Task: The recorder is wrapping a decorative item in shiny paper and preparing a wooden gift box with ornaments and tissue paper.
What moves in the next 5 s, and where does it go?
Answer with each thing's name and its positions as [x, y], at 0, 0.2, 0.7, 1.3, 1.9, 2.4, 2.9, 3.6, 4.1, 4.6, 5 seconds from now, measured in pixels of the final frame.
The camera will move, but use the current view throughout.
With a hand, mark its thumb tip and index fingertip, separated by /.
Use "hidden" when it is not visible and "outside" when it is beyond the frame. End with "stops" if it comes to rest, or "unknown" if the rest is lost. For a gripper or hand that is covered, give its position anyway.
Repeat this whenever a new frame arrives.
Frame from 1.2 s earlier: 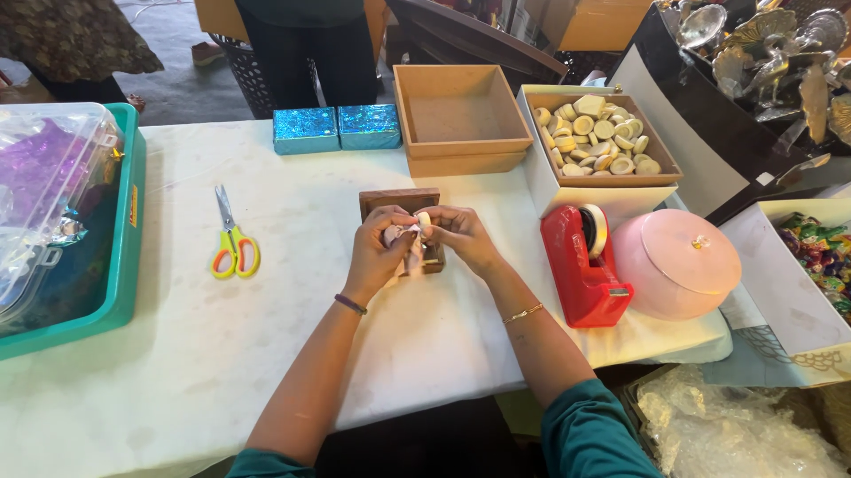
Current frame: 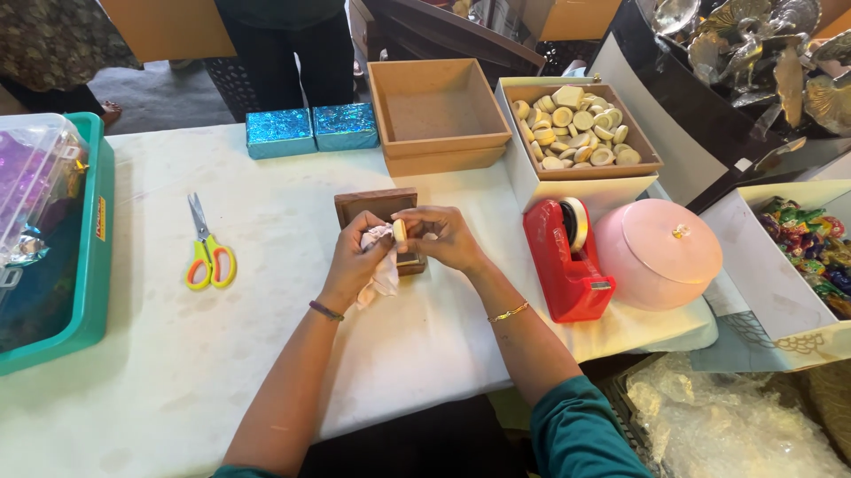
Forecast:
small round cream ornament: [399, 232] [400, 228] [399, 221] [397, 224] [397, 224] [395, 223] [400, 221] [401, 229] [398, 248] [396, 252] [394, 253]
pale pink cloth: [379, 266] [387, 251] [384, 246] [383, 251] [383, 252] [383, 249] [379, 240] [344, 250] [301, 236] [310, 236] [314, 237]
left hand: [393, 237]/[387, 233] [390, 240]/[386, 228] [388, 226]/[389, 216] [388, 231]/[387, 222] [388, 234]/[388, 227] [389, 235]/[382, 232] [387, 231]/[386, 217] [346, 218]/[353, 211] [306, 237]/[305, 231] [315, 234]/[311, 228] [319, 236]/[315, 230]
right hand: [401, 247]/[393, 218] [400, 231]/[395, 228] [399, 235]/[395, 209] [398, 240]/[395, 207] [397, 231]/[396, 221] [401, 229]/[395, 221] [404, 228]/[394, 216] [397, 246]/[395, 216] [398, 249]/[396, 240] stops

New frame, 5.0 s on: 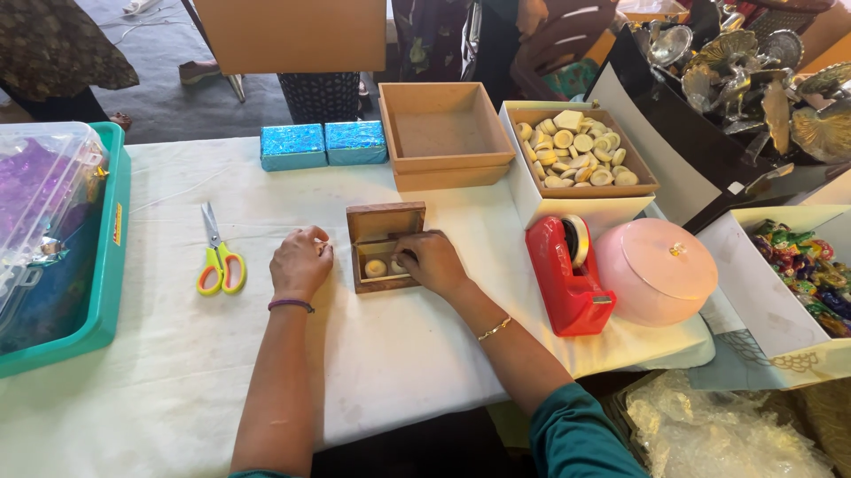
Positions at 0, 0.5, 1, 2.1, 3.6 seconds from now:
pale pink cloth: [322, 247] hidden hidden [508, 229] [508, 229]
left hand: [326, 246]/[322, 240] [306, 233]/[300, 220] [312, 236]/[306, 222] [358, 219]/[342, 197] [342, 212]/[343, 199]
right hand: [398, 258]/[399, 257] [410, 295]/[414, 263] [405, 293]/[405, 260] [436, 221]/[442, 189] [431, 234]/[487, 186]

